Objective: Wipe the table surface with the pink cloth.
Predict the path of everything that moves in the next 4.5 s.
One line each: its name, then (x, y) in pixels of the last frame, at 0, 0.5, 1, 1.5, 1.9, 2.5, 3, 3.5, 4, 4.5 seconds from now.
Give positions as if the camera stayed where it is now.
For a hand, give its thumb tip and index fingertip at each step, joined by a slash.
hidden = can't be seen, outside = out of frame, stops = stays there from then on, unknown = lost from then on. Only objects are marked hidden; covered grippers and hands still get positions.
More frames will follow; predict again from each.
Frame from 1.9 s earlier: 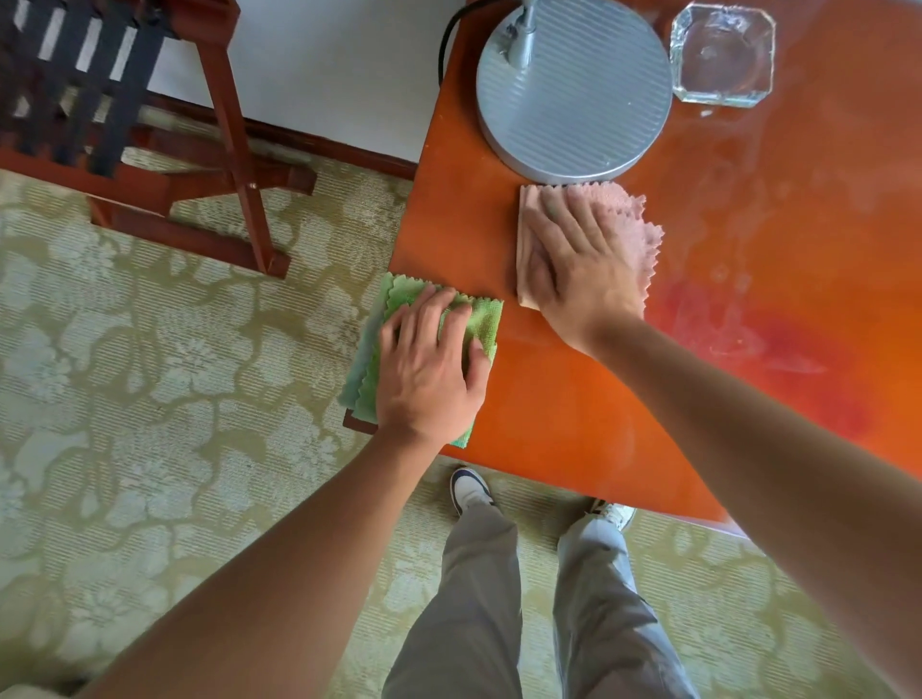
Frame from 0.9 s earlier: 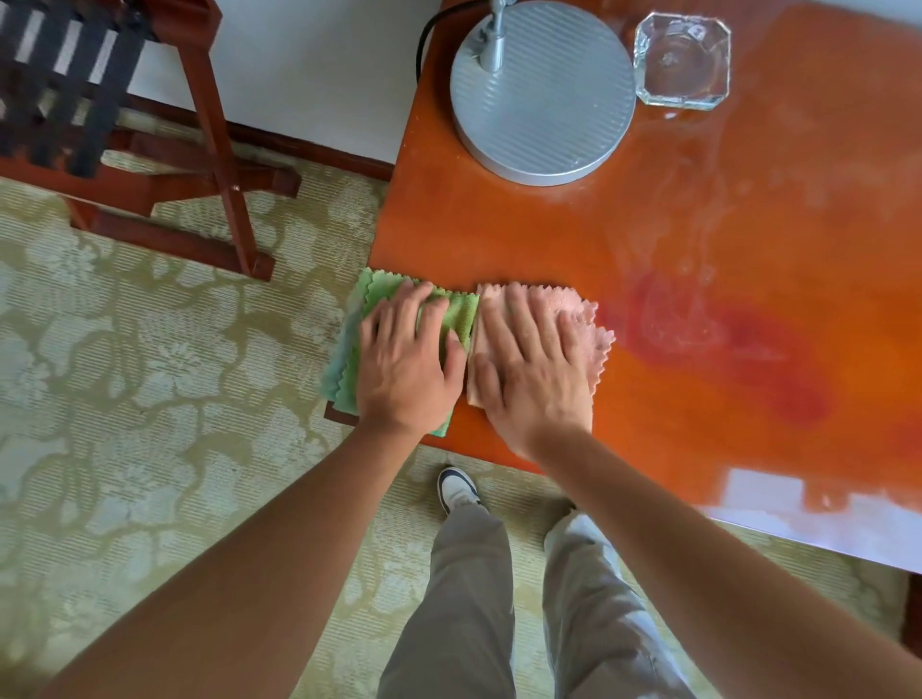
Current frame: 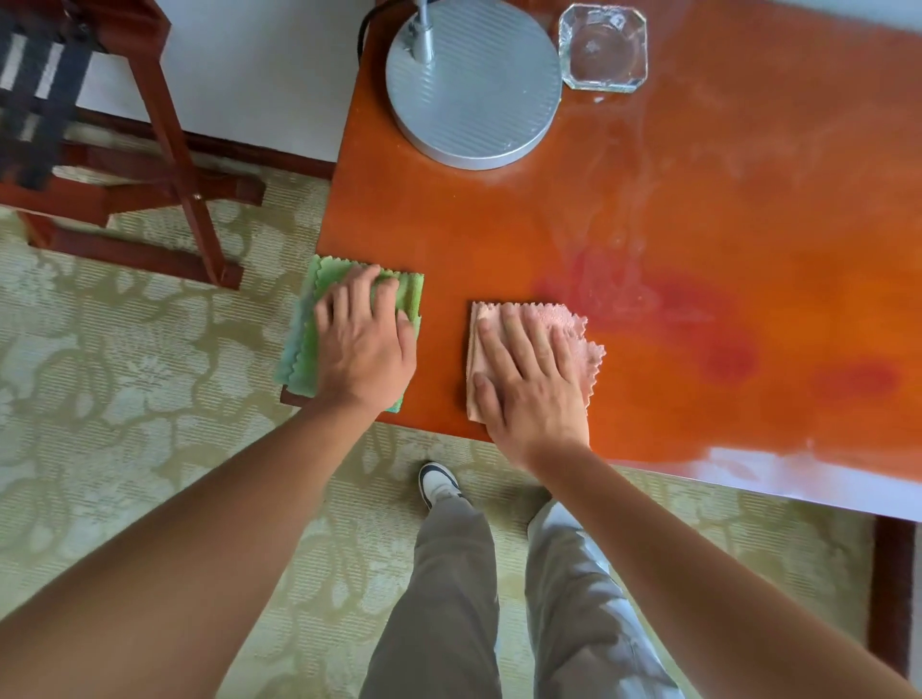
pink cloth: (530, 362) (591, 376) (605, 234) (590, 192) (596, 314) (637, 370) (668, 294) (684, 160) (686, 137) (711, 137)
left hand: (395, 318)/(384, 290) (525, 316)/(525, 279) (521, 312)/(518, 272) (523, 315)/(521, 271) (523, 313)/(516, 278) (521, 310)/(516, 276) (596, 257)/(593, 226) (612, 183)/(604, 150) stops
right hand: (483, 372)/(490, 321) (545, 380)/(551, 331) (562, 238)/(571, 193) (544, 196)/(551, 154) (551, 320)/(553, 276) (589, 373)/(599, 321) (623, 297)/(633, 253) (642, 159)/(655, 115) (644, 140)/(653, 96) (669, 138)/(673, 99)

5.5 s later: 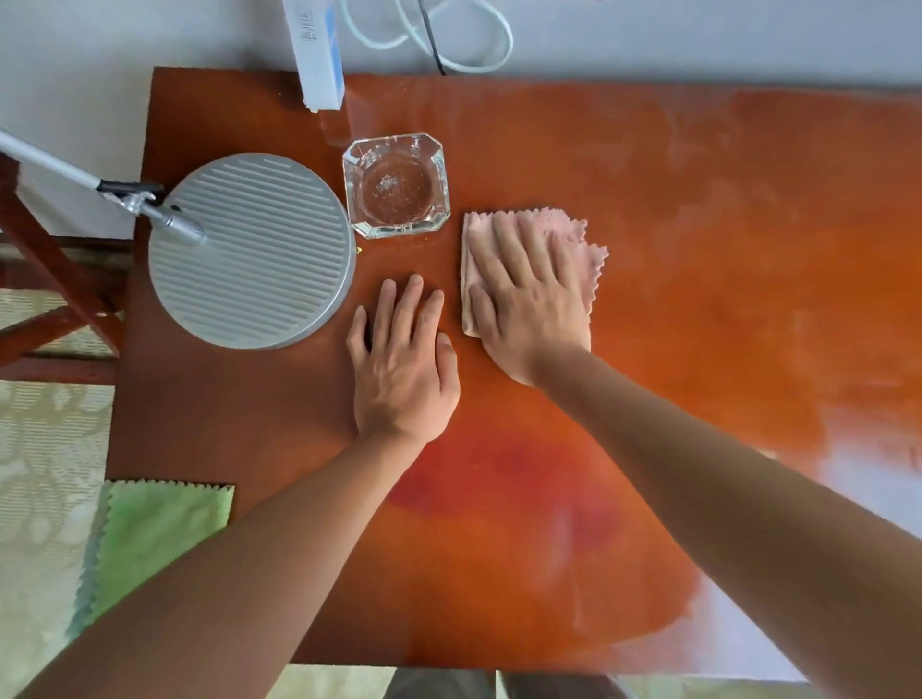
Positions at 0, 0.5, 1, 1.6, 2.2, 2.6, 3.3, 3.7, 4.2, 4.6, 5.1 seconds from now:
pink cloth: (530, 272) (504, 485) (540, 571) (584, 544) (592, 430) (589, 425) (598, 280) (569, 173) (525, 133) (634, 134) (722, 136)
left hand: (437, 333)/(430, 292) (455, 343)/(432, 292) (476, 376)/(484, 328) (523, 423)/(531, 374) (517, 415)/(522, 362) (517, 412)/(522, 360) (516, 284)/(511, 247) (519, 285)/(502, 246) (522, 284)/(505, 246) (526, 284)/(506, 246) (558, 284)/(533, 241)
right hand: (483, 285)/(487, 228) (453, 500)/(457, 436) (488, 585)/(491, 516) (529, 541)/(538, 478) (536, 433)/(544, 377) (538, 433)/(542, 375) (541, 287)/(548, 235) (520, 182)/(526, 129) (478, 143)/(477, 91) (588, 136)/(590, 84) (672, 136)/(684, 83)

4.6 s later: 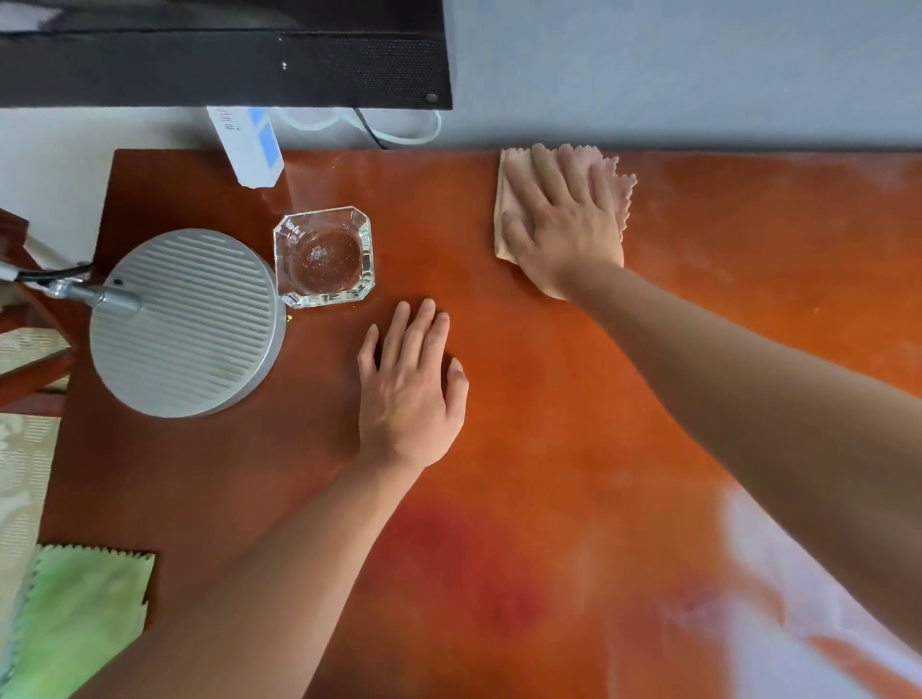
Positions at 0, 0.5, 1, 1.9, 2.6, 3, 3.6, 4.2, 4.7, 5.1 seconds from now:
pink cloth: (562, 206) (651, 206) (430, 210) (606, 311) (587, 329) (575, 368) (569, 643) (597, 511) (545, 686) outside
left hand: (449, 357)/(435, 316) (484, 356)/(463, 311) (480, 365)/(460, 323) (487, 361)/(466, 312) (480, 367)/(464, 316) (478, 370)/(475, 322) (487, 579)/(492, 515) (484, 576)/(489, 518) (486, 588)/(494, 525) (562, 627)/(583, 560)
right hand: (513, 210)/(518, 158) (599, 207)/(614, 155) (383, 217)/(382, 166) (556, 315)/(564, 261) (534, 333)/(542, 277) (524, 373)/(535, 313) (513, 630)/(530, 563) (543, 505)/(560, 444) (491, 676)/(512, 606) outside/(589, 632)

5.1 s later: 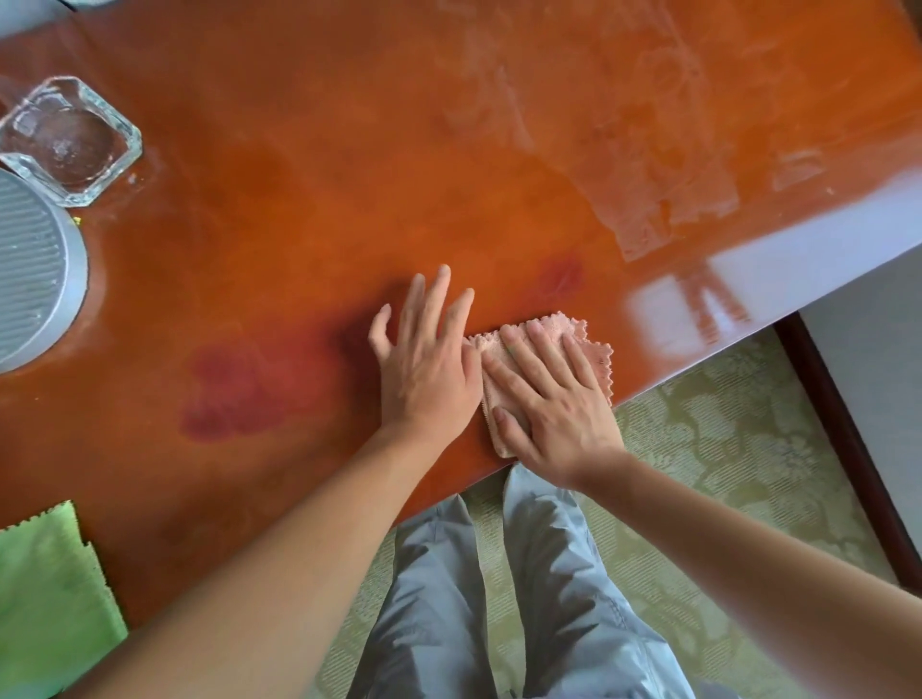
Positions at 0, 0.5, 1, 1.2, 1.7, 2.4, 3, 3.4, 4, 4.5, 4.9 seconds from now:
pink cloth: (542, 383) (572, 339) (540, 238) (546, 250) (548, 269) (509, 189) (504, 117) (485, 52) outside outside outside
left hand: (462, 340)/(460, 291) (459, 269)/(447, 224) (462, 262)/(443, 225) (462, 261)/(443, 223) (459, 262)/(442, 223) (460, 264)/(439, 225) (448, 238)/(441, 207) (416, 112)/(400, 75) (418, 104)/(392, 73) stops
right hand: (499, 402)/(492, 344) (526, 356)/(519, 301) (494, 256)/(487, 206) (501, 270)/(493, 215) (502, 294)/(492, 235) (469, 213)/(456, 162) (462, 143)/(448, 93) (444, 75)/(432, 26) (406, 20)/outside outside outside

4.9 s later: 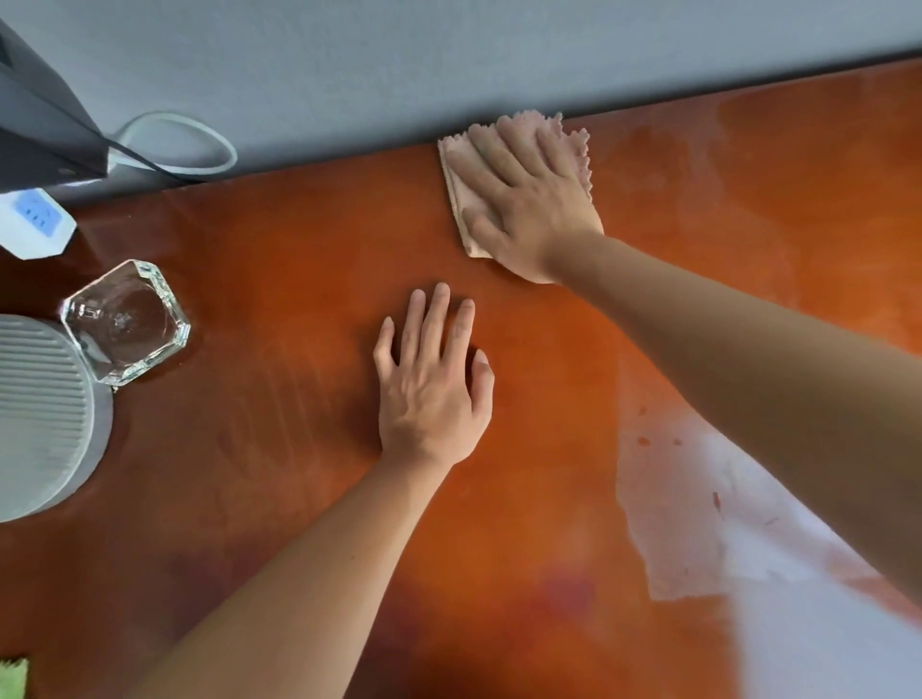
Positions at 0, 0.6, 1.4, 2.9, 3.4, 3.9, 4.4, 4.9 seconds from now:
pink cloth: (517, 184) (630, 254) (630, 168) (639, 367) (660, 517) (655, 423) (669, 554) (655, 648)
left hand: (475, 349)/(458, 301) (476, 347)/(456, 301) (549, 367)/(524, 315) (547, 369)/(526, 319) (569, 503)/(559, 447) (571, 508)/(557, 449) stops
right hand: (472, 208)/(460, 151) (576, 268)/(582, 204) (576, 189)/(574, 128) (585, 388)/(585, 319) (603, 531)/(604, 461) (597, 437)/(599, 367) (612, 562)/(622, 494) (598, 667)/(599, 591)

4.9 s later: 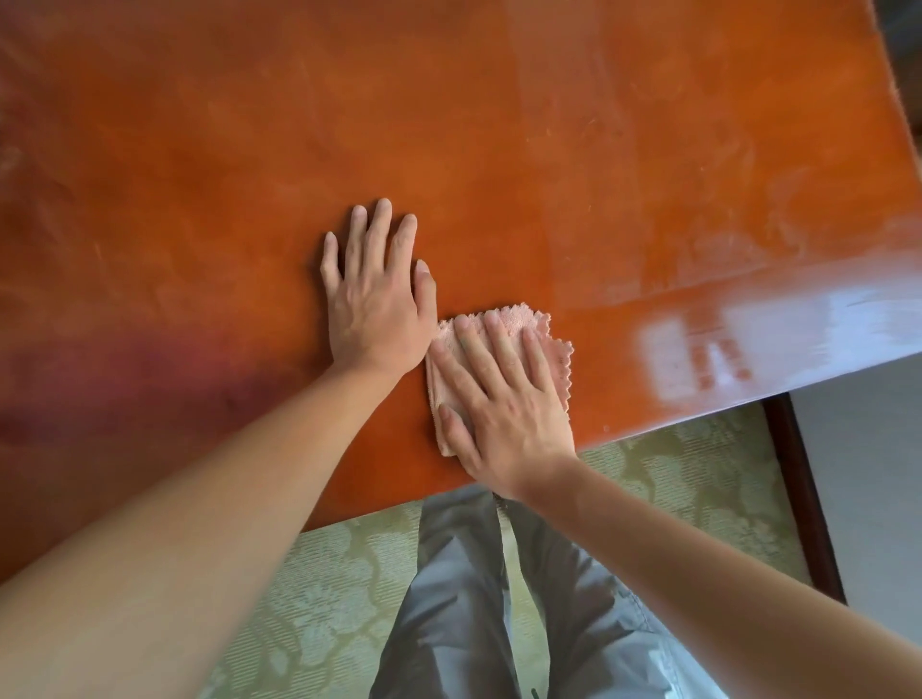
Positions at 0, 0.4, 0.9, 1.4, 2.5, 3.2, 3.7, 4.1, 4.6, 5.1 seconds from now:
pink cloth: (498, 378) (552, 377) (634, 357) (592, 225) (569, 146) (588, 184) (560, 37) (560, 80) (555, 52) outside
left hand: (413, 262)/(400, 215) (441, 279)/(446, 233) (527, 289)/(518, 246) (525, 290)/(513, 242) (524, 292)/(516, 248) (491, 236)/(496, 187) (479, 111)/(467, 69) stops
right hand: (449, 402)/(446, 338) (503, 401)/(499, 336) (584, 375)/(580, 314) (541, 241)/(537, 183) (520, 166)/(515, 109) (534, 204)/(534, 152) (507, 53)/(513, 2) (506, 91)/(512, 44) (503, 72)/(506, 15) outside

